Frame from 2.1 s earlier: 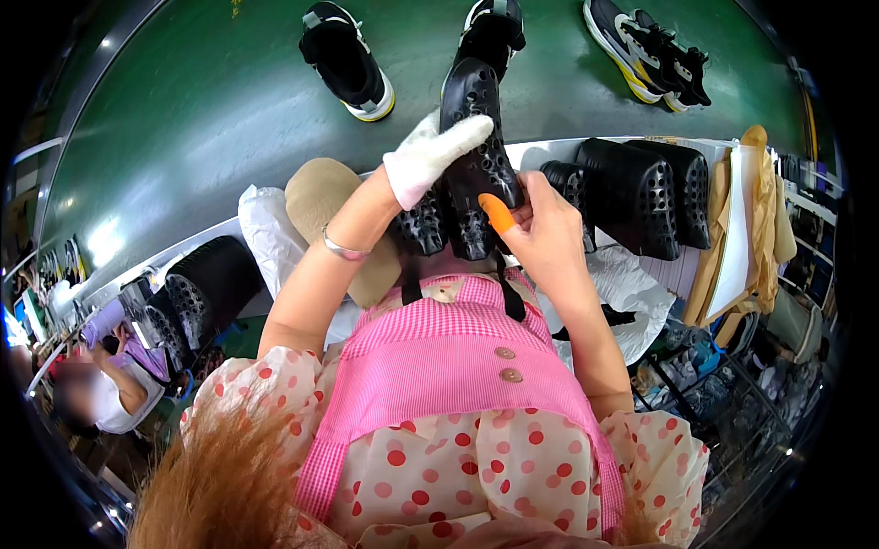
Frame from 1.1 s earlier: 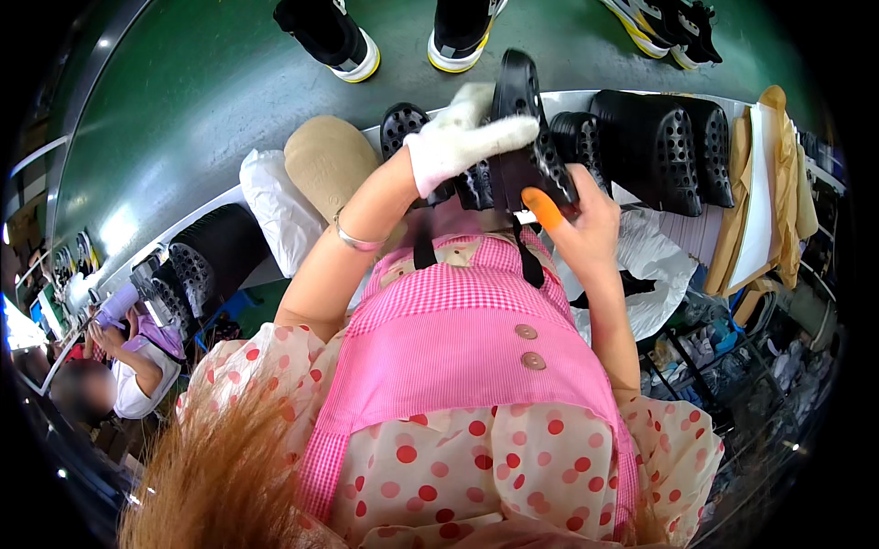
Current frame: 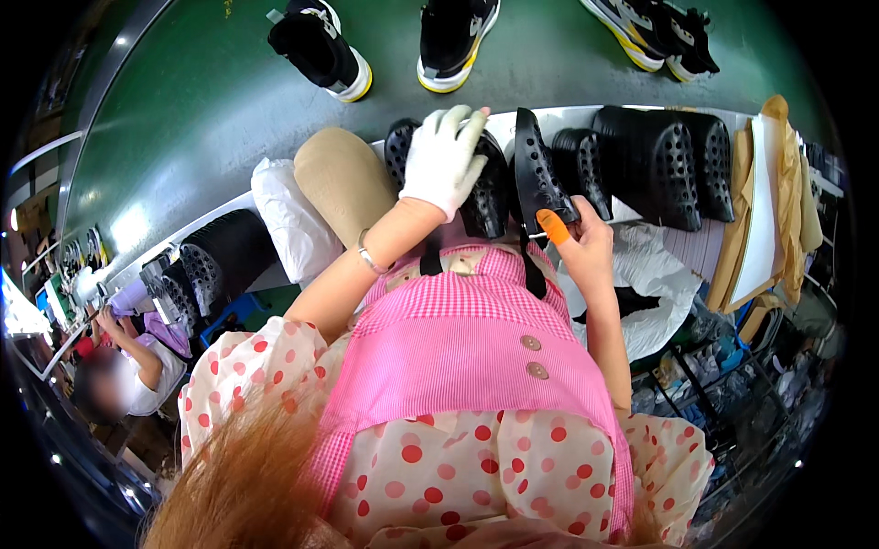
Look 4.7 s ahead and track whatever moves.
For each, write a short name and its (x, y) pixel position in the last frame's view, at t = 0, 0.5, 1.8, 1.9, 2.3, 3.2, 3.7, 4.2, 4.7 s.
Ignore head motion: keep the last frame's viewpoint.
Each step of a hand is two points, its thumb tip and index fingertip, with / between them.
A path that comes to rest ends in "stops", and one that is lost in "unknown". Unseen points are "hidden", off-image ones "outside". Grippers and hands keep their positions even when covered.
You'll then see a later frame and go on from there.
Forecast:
black perforated shoe insert: (538, 172) (491, 67) hidden hidden hidden hidden hidden hidden hidden
black perforated shoe insert: (404, 158) (404, 158) (404, 158) (404, 158) (404, 158) (410, 166) (418, 108) (455, 20) hidden
black sneaker with white and yellow sole: (456, 38) (449, 13) (382, 16) (354, 19) (360, 43) (331, 60) (265, 62) stops
black sneaker with white and yellow sole: (629, 27) (629, 27) (629, 27) (629, 27) (587, 11) (355, 30) (355, 30) (355, 30) outside
black sneaker with white and yellow sole: (687, 41) (687, 41) (687, 41) (687, 41) (650, 25) (492, 37) stops
left hand: (476, 151)/(484, 107) (470, 78)/(457, 74) (416, 65)/(402, 65) (399, 64)/(386, 64) (386, 74)/(387, 70) (371, 77)/(350, 55) (396, 50)/(412, 53) (434, 36)/(440, 24) (449, 51)/(440, 33)
right hand: (545, 218)/(560, 213) (511, 88)/(530, 86) outside (632, 3)/outside (631, 19)/(644, 13) (430, 215)/(459, 177) (456, 165)/(475, 135) (492, 29)/(521, 28) (410, 10)/(426, 4)

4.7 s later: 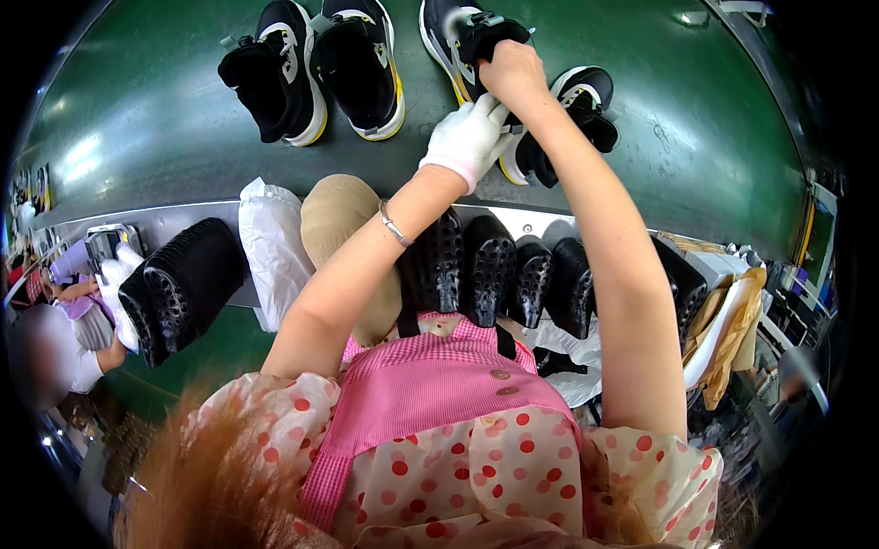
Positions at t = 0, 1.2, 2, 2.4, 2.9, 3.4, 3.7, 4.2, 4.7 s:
black perforated shoe insert: (488, 266) (487, 262) (513, 199) (546, 184) hidden hidden hidden hidden hidden
black sneaker with white and yellow sole: (464, 48) (326, 109) stops
black sneaker with white and yellow sole: (577, 117) (577, 117) (577, 117) (536, 111) (534, 102) (523, 110) (522, 98) (410, 116) (402, 117)
stack of tan cardboard shoe forms: (343, 233) (343, 233) (343, 233) (343, 233) (343, 233) (343, 233) (343, 233) (343, 233) (353, 271)
left hand: (506, 136)/(503, 110) (466, 187)/(467, 155) (526, 179)/(525, 181) (501, 175)/(504, 156) (525, 188)/(518, 172) (512, 184)/(502, 180) (515, 176)/(501, 170) (379, 134)/(366, 114) (301, 206)/(312, 193)
right hand: (480, 66)/(497, 63) (474, 311)/(511, 287) (510, 270)/(532, 272) (569, 214)/(562, 215) (538, 139)/(544, 143) (519, 126)/(522, 126) (513, 124)/(519, 123) (455, 252)/(446, 228) (325, 258)/(323, 219)

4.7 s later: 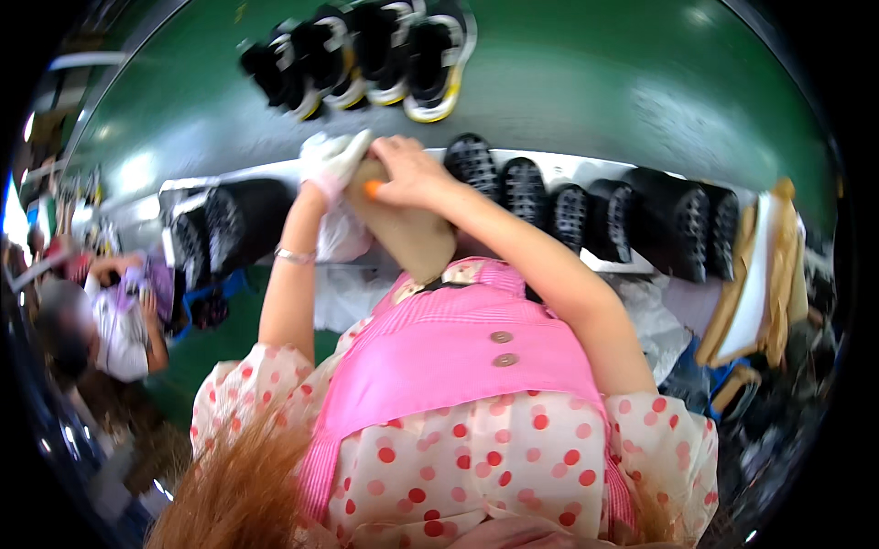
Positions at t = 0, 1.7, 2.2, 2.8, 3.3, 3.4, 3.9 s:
stack of tan cardboard shoe forms: (402, 220) (690, 287) hidden hidden (759, 225) (767, 221) (705, 251)
white tissue paper sheet: (750, 281) (809, 365) (750, 338) (722, 335) (746, 381) (751, 357) (725, 317)
left hand: (358, 147)/(367, 138) (726, 287)/(716, 276) (721, 269)/(733, 269) (721, 296)/(726, 288) (773, 237)/(772, 231) (758, 254)/(758, 257) (727, 252)/(742, 259)
right hand: (377, 185)/(376, 156) (816, 350)/(813, 342) (699, 373)/(725, 365) (780, 317)/(790, 300) (791, 341)/(798, 344) (802, 312)/(807, 319) (732, 301)/(759, 282)

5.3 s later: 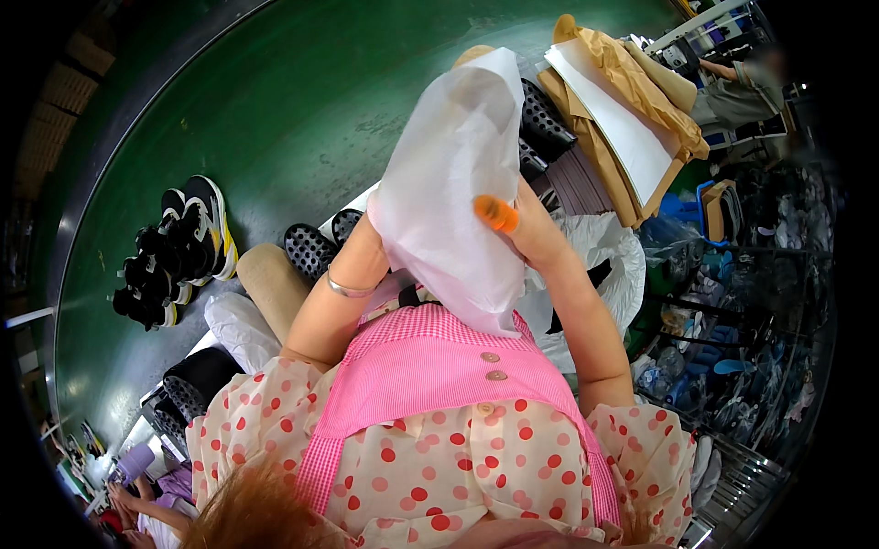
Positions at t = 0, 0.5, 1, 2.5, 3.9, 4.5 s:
stack of tan cardboard shoe forms: (464, 165) (470, 175) (499, 159) (470, 100) (449, 115) (424, 81)
white tissue paper sheet: (456, 185) (473, 189) (499, 159) (470, 100) (448, 122) (425, 82)
left hand: (443, 150)/(471, 132) (460, 108)/(492, 54) (408, 22)/(412, 13) (414, 75)/(453, 69) (398, 56)/(434, 42) (378, 55)/(416, 53)
right hand: (472, 197)/(469, 152) (469, 200)/(503, 136) (490, 189)/(554, 135) (532, 131)/(513, 117) (463, 171)/(451, 146) (487, 162)/(502, 133)

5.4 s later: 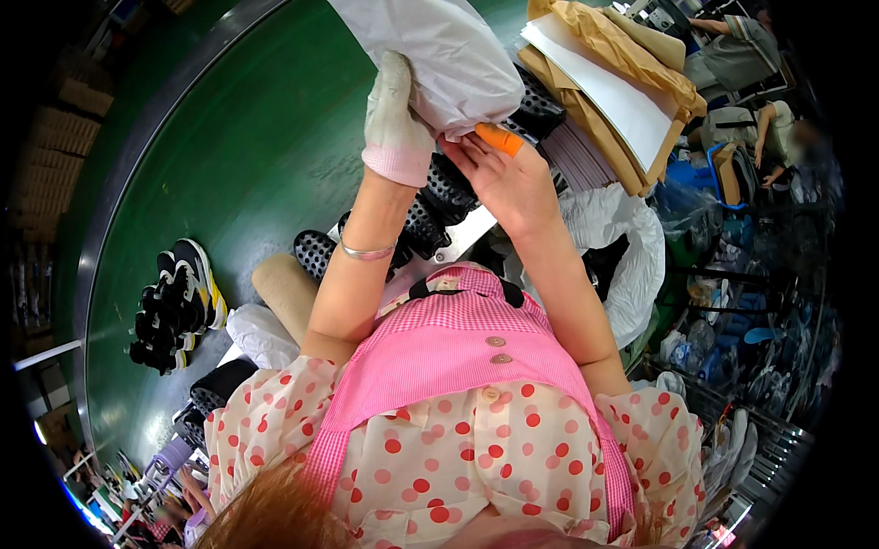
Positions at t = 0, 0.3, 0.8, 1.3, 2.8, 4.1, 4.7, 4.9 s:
stack of tan cardboard shoe forms: (439, 58) (423, 54) (416, 58) (445, 62) (525, 46) (577, 113) (525, 81) (512, 76)
white tissue paper sheet: (439, 58) (423, 54) (416, 58) (445, 62) (525, 46) (577, 113) (525, 81) (512, 76)
left hand: (384, 54)/(420, 36) (376, 59)/(413, 41) (380, 53)/(430, 41) (378, 60)/(438, 41) (492, 103)/(470, 78) (516, 30)/(503, 32) outside/(449, 7) outside
right hand: (486, 131)/(466, 116) (487, 124)/(477, 114) (511, 121)/(516, 103) (483, 149)/(490, 113) (605, 106)/(573, 78) (668, 131)/(655, 132) (611, 100)/(584, 82) (601, 95)/(574, 78)

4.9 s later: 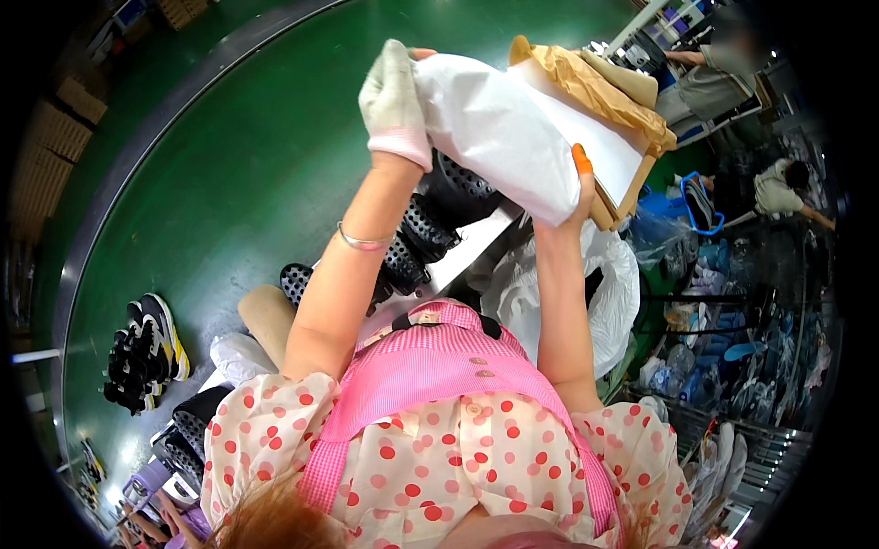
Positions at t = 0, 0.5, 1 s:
stack of tan cardboard shoe forms: (494, 135) (454, 121) (439, 125)
white tissue paper sheet: (494, 135) (454, 121) (439, 125)
left hand: (398, 45)/(430, 54) (419, 100)/(456, 98) (447, 136)/(450, 114)
right hand: (581, 149)/(555, 131) (530, 140)/(507, 126) (458, 198)/(464, 174)

